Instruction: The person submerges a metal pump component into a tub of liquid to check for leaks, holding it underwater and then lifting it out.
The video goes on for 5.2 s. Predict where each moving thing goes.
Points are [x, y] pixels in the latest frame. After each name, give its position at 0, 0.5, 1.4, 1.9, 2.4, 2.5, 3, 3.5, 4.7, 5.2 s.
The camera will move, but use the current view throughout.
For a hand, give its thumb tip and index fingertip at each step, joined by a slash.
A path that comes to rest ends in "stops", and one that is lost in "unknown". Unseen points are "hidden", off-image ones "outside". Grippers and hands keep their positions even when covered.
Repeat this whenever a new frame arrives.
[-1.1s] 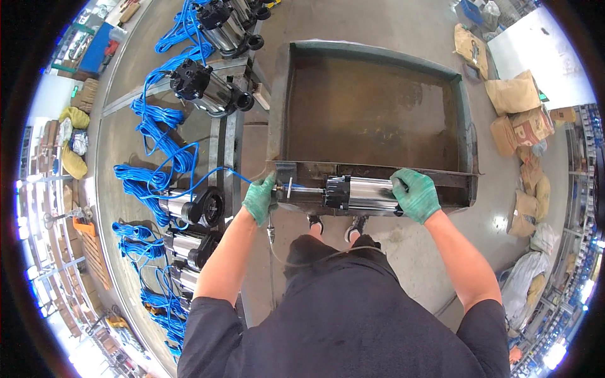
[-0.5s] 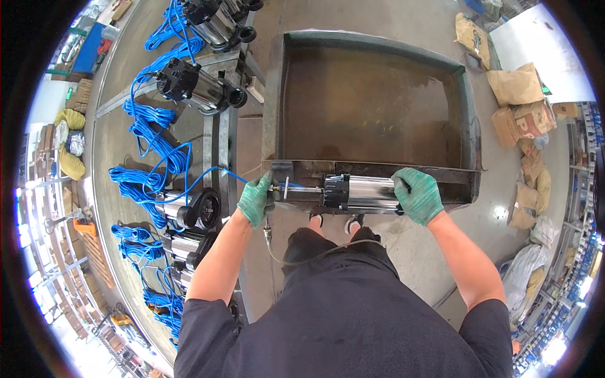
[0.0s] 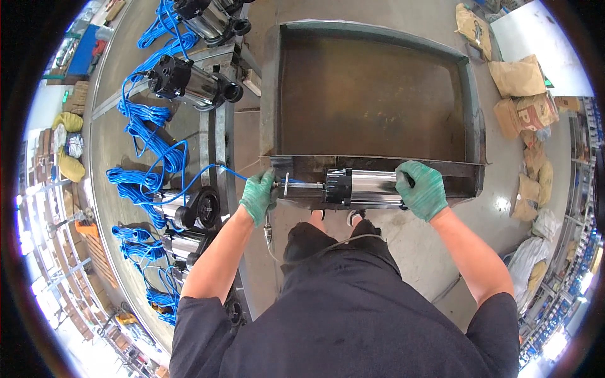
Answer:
steel cylindrical pump body: [366, 188] [366, 185] [360, 185] [371, 188] [397, 186] [421, 174] [403, 120] [374, 114] stops
blue power cable: [216, 165] [216, 165] [216, 165] [212, 168] [250, 164] [249, 159] [251, 162] [246, 167] stops
air hose with metal fitting: [268, 231] [266, 234] [476, 190] [475, 215] [475, 215] [475, 215] [475, 215] hidden hidden hidden
left hand: [272, 166]/[276, 178] [257, 164]/[267, 174] [311, 198]/[313, 189] [247, 191]/[245, 174] [226, 175]/[226, 168] [224, 171]/[221, 164] [322, 128]/[312, 134] [317, 131]/[309, 140] [311, 130]/[301, 139] [308, 130]/[299, 141]
right hand: [401, 175]/[401, 171] [399, 177]/[400, 171] [470, 205]/[475, 203] [440, 200]/[444, 184] [449, 180]/[444, 177] [476, 172]/[472, 168] [429, 117]/[432, 108] [402, 112]/[404, 97] [445, 136]/[447, 136] [444, 137]/[446, 137]

